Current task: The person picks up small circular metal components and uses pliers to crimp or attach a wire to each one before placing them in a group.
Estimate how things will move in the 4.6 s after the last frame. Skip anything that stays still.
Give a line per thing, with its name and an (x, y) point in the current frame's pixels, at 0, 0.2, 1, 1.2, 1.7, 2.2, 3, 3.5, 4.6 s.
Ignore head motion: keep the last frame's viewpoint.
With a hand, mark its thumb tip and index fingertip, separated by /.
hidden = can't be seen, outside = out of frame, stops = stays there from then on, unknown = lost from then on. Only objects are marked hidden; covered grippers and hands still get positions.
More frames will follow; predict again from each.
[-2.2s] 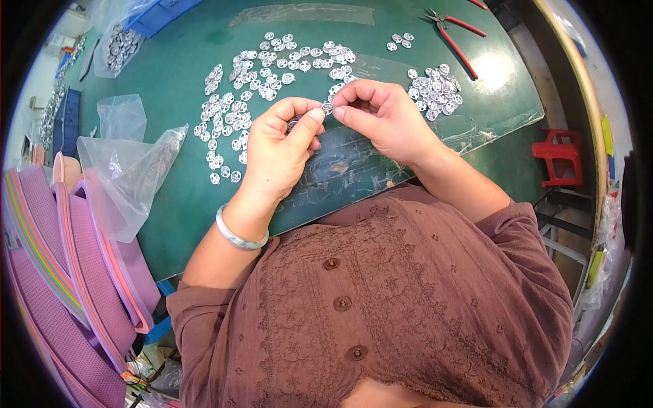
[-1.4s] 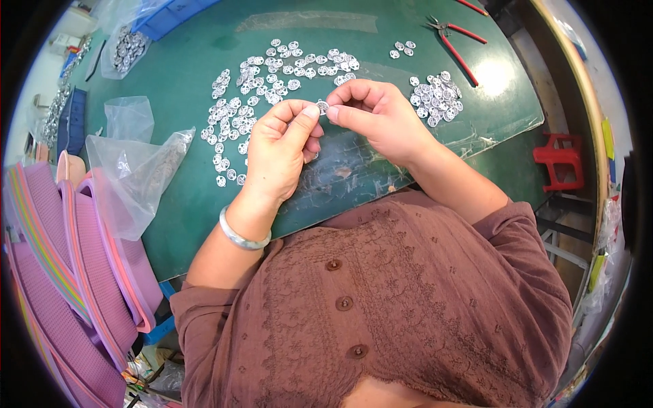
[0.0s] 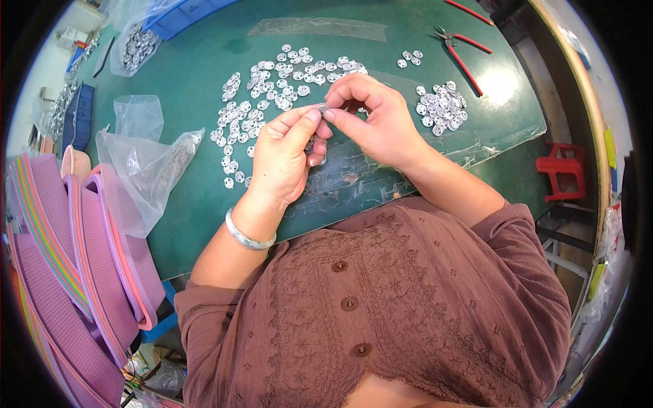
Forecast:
small silver metal disc: (323, 109) (346, 90) hidden hidden hidden hidden hidden hidden hidden
small silver metal disc: hidden hidden hidden (371, 113) (335, 119) (333, 116) (336, 114) (331, 114) hidden
left hand: (314, 112)/(325, 108) (310, 111)/(323, 107) (317, 117)/(328, 114) (326, 123)/(338, 120) (330, 122)/(335, 115) (321, 118)/(326, 114) (322, 119)/(329, 113) (320, 116)/(337, 108) (326, 129)/(337, 119)
right hand: (334, 112)/(335, 104) (357, 88)/(358, 84) (386, 115)/(387, 108) (375, 110)/(376, 108) (346, 124)/(342, 120) (346, 119)/(341, 118) (347, 117)/(342, 118) (343, 120)/(343, 117) (378, 107)/(380, 102)

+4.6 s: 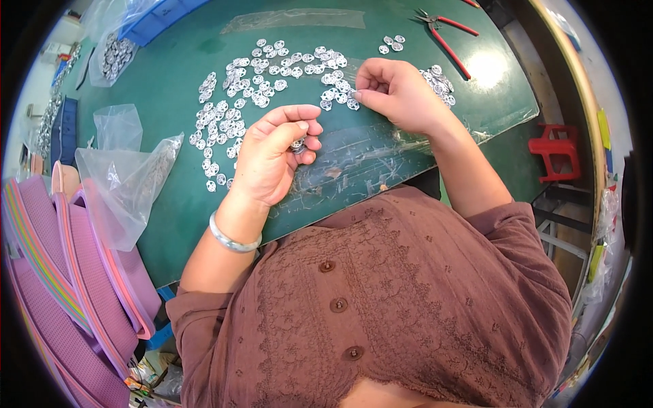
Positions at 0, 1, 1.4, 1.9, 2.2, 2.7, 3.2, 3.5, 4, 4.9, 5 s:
small silver metal disc: (354, 93) (312, 111) (313, 109) (311, 110) (309, 109) (305, 124) hidden hidden hidden hidden hidden
small silver metal disc: (353, 104) (353, 104) (353, 104) (353, 104) (353, 104) (353, 104) (353, 104) (353, 104) (353, 104) (317, 111) (317, 110)
right hand: (360, 96)/(361, 91) (323, 117)/(321, 117) (324, 115)/(322, 115) (326, 121)/(327, 114) (347, 100)/(350, 93) (363, 103)/(364, 97) (364, 105)/(364, 101) (370, 107)/(369, 102) (365, 105)/(368, 101) (330, 113)/(325, 116) (330, 115)/(325, 118)

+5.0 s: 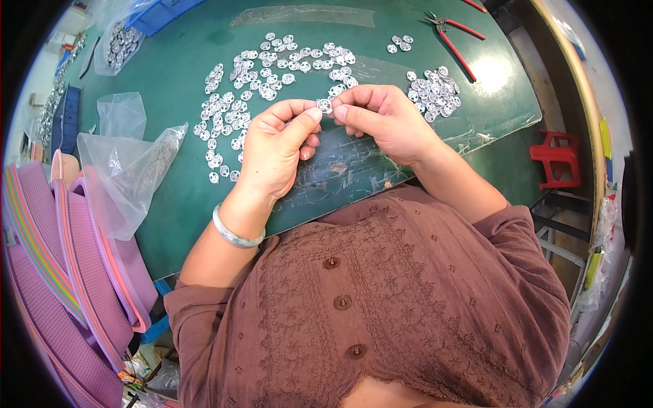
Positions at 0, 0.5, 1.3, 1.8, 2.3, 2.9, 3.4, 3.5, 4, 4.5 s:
handful of silver metal discs: hidden hidden hidden (297, 130) (299, 139) (304, 147) (302, 143) (302, 143) hidden hidden
small silver metal disc: hidden hidden hidden (348, 97) (350, 99) (325, 113) stops
left hand: (315, 110)/(318, 108) (315, 112)/(320, 107) (316, 109)/(324, 98) (298, 106)/(313, 94) (311, 108)/(320, 105) (314, 107)/(325, 107) (309, 111)/(320, 105) (311, 111)/(320, 106) (315, 110)/(320, 107) (325, 115)/(330, 103)
right hand: (337, 110)/(332, 113) (336, 111)/(333, 114) (351, 110)/(353, 102) (358, 100)/(355, 93) (358, 98)/(359, 91) (339, 119)/(335, 104) (336, 115)/(333, 119) (337, 115)/(334, 118) (337, 114)/(335, 114) (338, 119)/(342, 111)

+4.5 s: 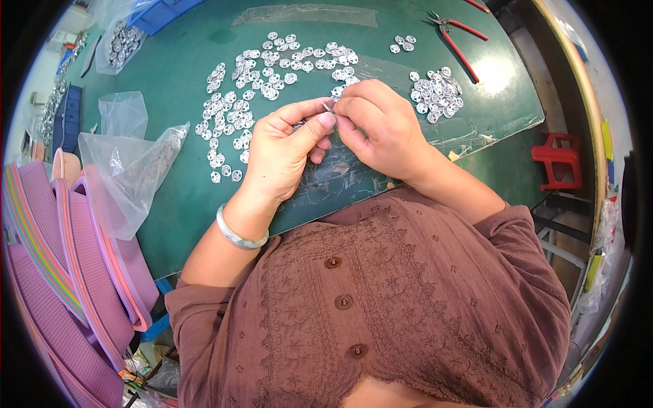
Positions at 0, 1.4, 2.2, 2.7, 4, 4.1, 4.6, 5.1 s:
small silver metal disc: hidden hidden hidden hidden (336, 101) (335, 101) (329, 108) (323, 104)
left hand: (327, 115)/(333, 104) (322, 112)/(322, 109) (315, 107)/(318, 105) (311, 105)/(322, 104) (296, 96)/(314, 108) (298, 99)/(315, 107) (319, 110)/(320, 106) (313, 106)/(315, 105)
right hand: (340, 119)/(344, 111) (339, 97)/(339, 97) (335, 106)/(333, 106) (332, 107)/(331, 105) (347, 103)/(342, 95) (346, 103)/(343, 95) (335, 106)/(334, 97) (335, 105)/(330, 100)

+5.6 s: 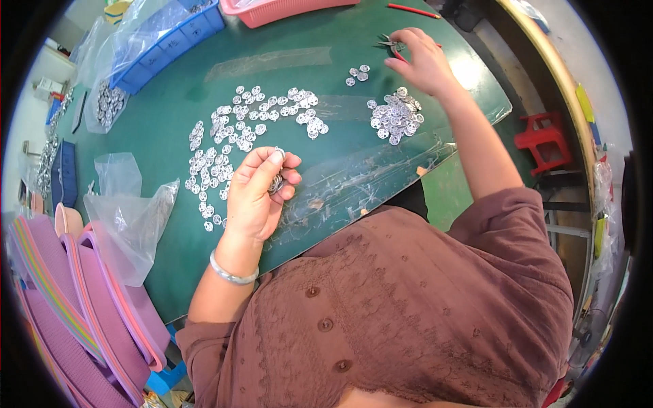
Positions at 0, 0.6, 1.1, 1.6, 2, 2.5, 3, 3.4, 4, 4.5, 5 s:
red-handled pliers: (400, 51) (410, 50) (343, 138) (334, 147) (337, 148) (345, 125) (431, 61) (434, 65) stops
handful of silver metal discs: (276, 184) (272, 183) (263, 174) (265, 176) (268, 177) (270, 181) (272, 185) (268, 184) (267, 181) (265, 179) (94, 245)
left hand: (276, 154)/(279, 154) (275, 150)/(279, 150) (285, 155)/(286, 154) (289, 159)/(290, 161) (291, 162)/(294, 165) (285, 155)/(288, 156) (273, 152)/(283, 150) (265, 149)/(277, 151) (267, 149)/(272, 147) (259, 151)/(263, 156) (84, 224)/(91, 214)
right hand: (389, 63)/(393, 40) (412, 58)/(409, 42) (376, 140)/(350, 121) (364, 149)/(344, 130) (361, 148)/(347, 134) (363, 130)/(349, 110) (424, 65)/(436, 47) (415, 59)/(425, 41) (289, 147)/(288, 145) (283, 154)/(285, 156) (255, 194)/(253, 188)

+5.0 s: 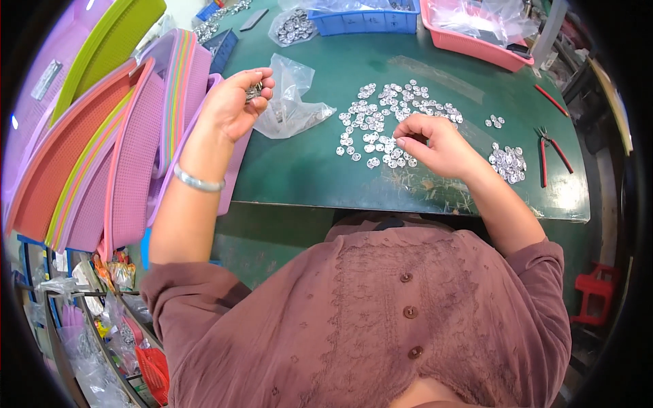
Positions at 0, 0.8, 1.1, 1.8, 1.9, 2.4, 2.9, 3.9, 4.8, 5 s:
small silver metal disc: hidden hidden hidden (429, 153) (426, 152) (414, 140) (421, 144) (417, 160) hidden hidden
left hand: (262, 72)/(270, 72) (273, 70)/(267, 65) (353, 115)/(349, 98) (393, 150)/(398, 142) (395, 149)/(399, 140) (411, 146)/(414, 145) (416, 149)/(419, 148) (415, 153)/(417, 155) (419, 150)/(422, 151) (419, 150)/(422, 150)
right hand: (403, 142)/(401, 140) (474, 133)/(472, 127) (452, 115)/(450, 107) (433, 159)/(429, 150) (432, 156)/(430, 149) (427, 137)/(422, 139) (430, 143)/(424, 141) (450, 155)/(449, 152) (436, 145)/(428, 146) (437, 146)/(428, 143)

